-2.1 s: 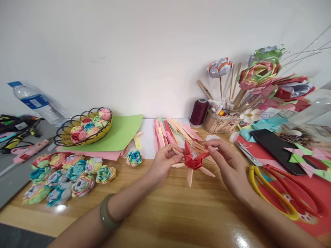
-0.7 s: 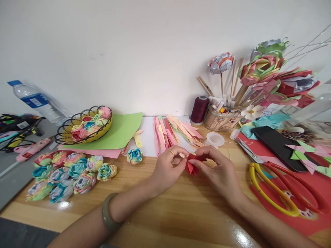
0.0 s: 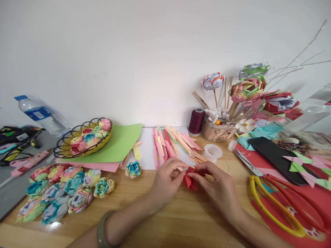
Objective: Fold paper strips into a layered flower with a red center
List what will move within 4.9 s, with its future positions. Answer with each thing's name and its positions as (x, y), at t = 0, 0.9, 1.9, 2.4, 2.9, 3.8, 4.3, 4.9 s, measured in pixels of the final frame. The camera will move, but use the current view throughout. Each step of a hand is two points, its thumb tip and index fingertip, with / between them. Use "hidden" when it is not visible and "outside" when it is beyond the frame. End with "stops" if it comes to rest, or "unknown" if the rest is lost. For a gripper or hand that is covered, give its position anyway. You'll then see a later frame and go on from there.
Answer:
red and peach paper flower: (191, 178) (190, 189) (187, 189) (185, 184) (187, 186) (187, 187) (190, 184) (186, 171)
left hand: (185, 171)/(189, 170) (188, 182)/(187, 177) (188, 179)/(183, 175) (187, 173)/(183, 169) (186, 177)/(182, 177) (181, 179)/(182, 178) (184, 171)/(185, 167) (179, 168)/(183, 167)
right hand: (192, 172)/(194, 173) (188, 177)/(194, 180) (187, 177)/(188, 178) (187, 176)/(190, 180) (186, 179)/(186, 182) (190, 180)/(188, 187) (194, 175)/(190, 182) (190, 172)/(193, 183)

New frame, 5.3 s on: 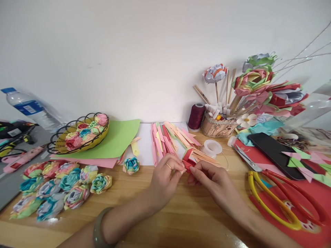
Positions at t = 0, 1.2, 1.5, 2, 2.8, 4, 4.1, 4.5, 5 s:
red and peach paper flower: (189, 165) (187, 161) (188, 164) (187, 166) (189, 171) (191, 176) (190, 178) stops
left hand: (182, 169)/(184, 173) (177, 161)/(175, 164) (179, 160)/(176, 161) (185, 165)/(185, 157) (188, 171)/(192, 160) (184, 167)/(186, 162) (187, 170)/(187, 163) (188, 170)/(187, 165) (187, 173)/(188, 168)
right hand: (190, 167)/(192, 181) (213, 156)/(213, 169) (191, 171)/(188, 157) (189, 172)/(186, 159) (192, 177)/(189, 167) (194, 166)/(192, 162) (194, 168)/(191, 163) (193, 170)/(191, 167) (194, 172)/(195, 172)

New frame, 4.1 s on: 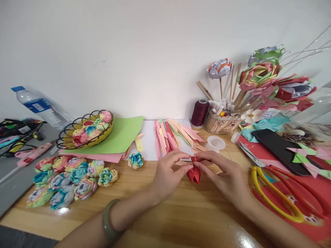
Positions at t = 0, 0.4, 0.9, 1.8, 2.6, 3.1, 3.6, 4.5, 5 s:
red and peach paper flower: (194, 172) (195, 172) (193, 172) (190, 178) (188, 180) (188, 183) (186, 181) (188, 178) (187, 183)
left hand: (191, 164)/(191, 157) (192, 165)/(191, 160) (191, 167)/(192, 162) (194, 172)/(188, 169) (193, 172)/(188, 168) (191, 174)/(187, 169) (191, 172)/(186, 168) (192, 173)/(185, 169) (187, 177)/(185, 173)
right hand: (198, 163)/(195, 157) (197, 164)/(195, 161) (198, 166)/(199, 166) (194, 167)/(200, 172) (188, 170)/(190, 170) (189, 171)/(190, 172) (187, 169)/(189, 171) (190, 172)/(188, 174) (191, 174)/(190, 179)

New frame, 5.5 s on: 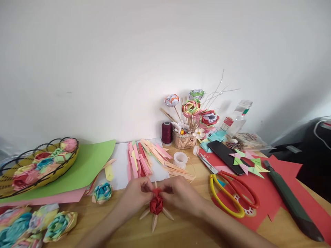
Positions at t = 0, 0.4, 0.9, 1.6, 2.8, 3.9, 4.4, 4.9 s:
red and peach paper flower: (156, 204) (160, 189) (155, 173) (159, 180) (156, 180) (157, 180) (160, 184) (156, 179)
left hand: (155, 195)/(153, 194) (153, 179)/(154, 168) (150, 176)/(151, 177) (157, 177)/(165, 172) (152, 176)/(154, 171) (155, 180)/(158, 175) (157, 183)/(162, 180) (157, 187)/(154, 160)
right hand: (164, 193)/(162, 200) (165, 177)/(158, 180) (164, 170)/(165, 177) (159, 175)/(163, 183) (166, 175)/(166, 166) (156, 189)/(158, 171) (156, 189)/(165, 185) (160, 185)/(162, 176)

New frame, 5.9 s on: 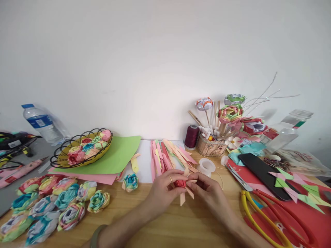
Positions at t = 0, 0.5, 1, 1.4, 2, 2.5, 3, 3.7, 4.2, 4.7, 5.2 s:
red and peach paper flower: (182, 183) (177, 181) (177, 179) (182, 183) (189, 176) (184, 179) (185, 183) (180, 190) (183, 202) (181, 204) (184, 193)
left hand: (186, 190)/(190, 181) (182, 183)/(183, 178) (181, 182)/(184, 176) (185, 193)/(179, 162) (186, 188)/(187, 175) (186, 187)/(184, 173) (187, 190)/(183, 177) (183, 178)/(178, 174) (182, 184)/(182, 181) (174, 183)/(177, 180) (183, 182)/(183, 181)
right hand: (187, 181)/(185, 183) (191, 189)/(189, 179) (191, 185)/(186, 188) (191, 175)/(189, 170) (188, 182)/(189, 173) (187, 184)/(183, 170) (186, 189)/(183, 175) (187, 195)/(178, 187) (189, 183)/(186, 180) (183, 188)/(184, 194) (189, 176)/(190, 179)

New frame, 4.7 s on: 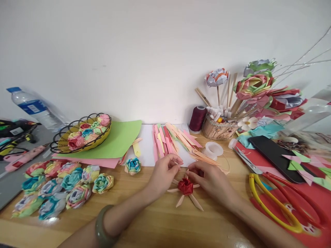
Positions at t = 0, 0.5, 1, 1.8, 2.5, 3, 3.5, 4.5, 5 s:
red and peach paper flower: (186, 187) (189, 177) (189, 174) (195, 180) (190, 168) (189, 172) (187, 176) (195, 177) (196, 172)
left hand: (179, 166)/(182, 163) (188, 166)/(188, 165) (187, 166)/(189, 162) (194, 181)/(193, 177) (185, 162)/(186, 159) (186, 165)/(185, 168) (188, 164)/(183, 165) (191, 172)/(191, 166) (188, 175)/(196, 161)
right hand: (187, 171)/(188, 176) (196, 160)/(196, 163) (201, 160)/(200, 160) (198, 158)/(199, 164) (192, 168)/(190, 165) (190, 171)/(188, 172) (192, 173)/(189, 174) (198, 167)/(194, 161) (200, 163)/(196, 159)

